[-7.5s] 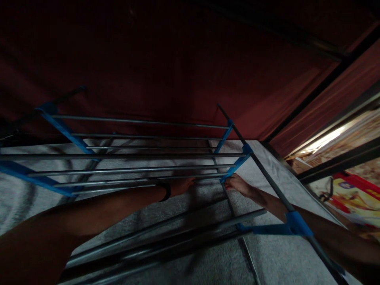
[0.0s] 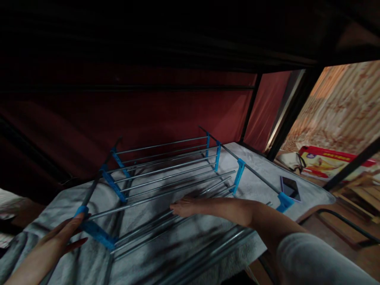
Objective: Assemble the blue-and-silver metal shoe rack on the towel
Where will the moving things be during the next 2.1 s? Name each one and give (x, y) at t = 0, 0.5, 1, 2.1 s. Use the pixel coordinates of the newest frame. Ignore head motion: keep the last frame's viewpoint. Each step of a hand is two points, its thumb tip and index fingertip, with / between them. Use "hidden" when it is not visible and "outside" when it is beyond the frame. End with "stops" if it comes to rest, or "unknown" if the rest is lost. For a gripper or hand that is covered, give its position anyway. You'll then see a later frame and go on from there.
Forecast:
silver metal rod: (181, 208) (173, 209) (173, 208) (185, 204)
left hand: (85, 218)/(85, 214) (87, 217)/(84, 214) (87, 217)/(87, 215) (88, 215)/(94, 217)
right hand: (174, 214)/(175, 213) (165, 215)/(168, 212) (179, 209)/(183, 209) (175, 210)/(178, 211)

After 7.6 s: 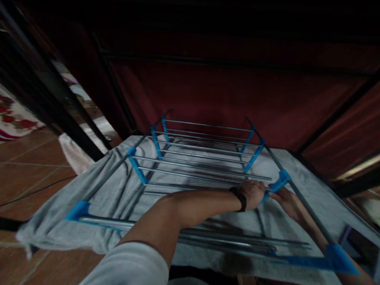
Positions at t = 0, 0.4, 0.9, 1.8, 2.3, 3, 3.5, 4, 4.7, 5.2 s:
blue-and-silver shoe rack frame: (202, 178) (202, 177) (201, 175) (198, 170) (198, 168) (197, 169) (197, 168) (197, 168) (196, 173) (198, 174)
silver metal rod: (205, 189) (205, 176) (205, 176) (205, 176) (205, 176) (205, 176) (205, 176) (205, 176) hidden hidden
silver metal rod: (202, 168) (202, 168) (194, 165) (193, 165) (194, 164) (193, 165) (193, 164) (194, 165) (195, 166) (202, 168)
left hand: (261, 196)/(262, 188) (235, 189)/(236, 187) (246, 180)/(251, 175) (271, 180)/(272, 180) (279, 183)/(272, 178) (272, 180)/(270, 179) (274, 179)/(273, 177) (275, 181)/(272, 181) (276, 184)/(273, 178) (264, 182)/(256, 179)

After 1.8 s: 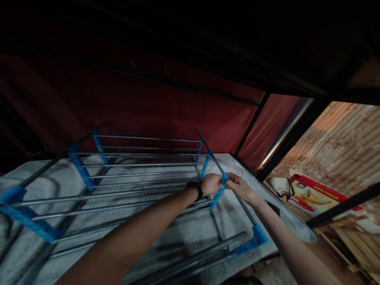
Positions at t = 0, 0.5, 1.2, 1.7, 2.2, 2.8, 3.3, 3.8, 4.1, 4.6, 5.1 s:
silver metal rod: (142, 202) (142, 202) (142, 202) (142, 202) (142, 202) hidden hidden hidden hidden (152, 205) (150, 204)
silver metal rod: (140, 191) (141, 190) (140, 191) (140, 190) (142, 190) (141, 193) (149, 193) (147, 193) (143, 192) stops
left hand: (219, 186)/(221, 185) (225, 187)/(220, 183) (220, 185)/(219, 185) (221, 184)/(220, 183) (222, 186)/(220, 186) (222, 189)/(220, 184) (213, 189)/(208, 188) (213, 189)/(209, 188) (204, 217)/(205, 219) (163, 209)/(165, 207) (163, 203)/(172, 198)

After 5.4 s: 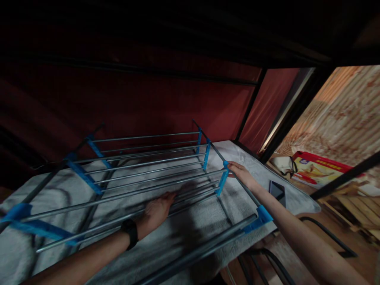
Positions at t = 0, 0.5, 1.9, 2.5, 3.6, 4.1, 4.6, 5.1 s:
blue-and-silver shoe rack frame: (152, 190) (152, 190) (153, 201) (160, 195) (153, 199) (154, 195) (155, 193) (157, 193)
silver metal rod: (148, 210) (148, 216) (154, 208) (162, 204) (155, 205) (138, 208) (139, 206) (142, 204)
left hand: (168, 201)/(177, 196) (170, 206)/(176, 201) (171, 207)/(179, 199) (174, 203)/(179, 198) (38, 246)/(59, 229) (52, 240)/(63, 227) (58, 234)/(65, 227) (63, 231)/(68, 225)
right hand: (226, 166)/(223, 165) (227, 166)/(223, 165) (221, 178)/(214, 170) (187, 196)/(178, 192) (185, 198)/(180, 196) (188, 197)/(184, 194) stops

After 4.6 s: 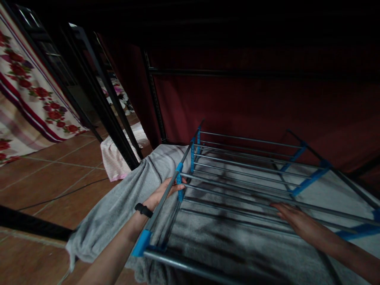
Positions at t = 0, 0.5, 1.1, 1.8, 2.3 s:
right hand: (279, 216)/(269, 207) (279, 214)/(268, 207) (272, 213)/(271, 216) (272, 215)/(271, 216) (269, 215)/(264, 206)

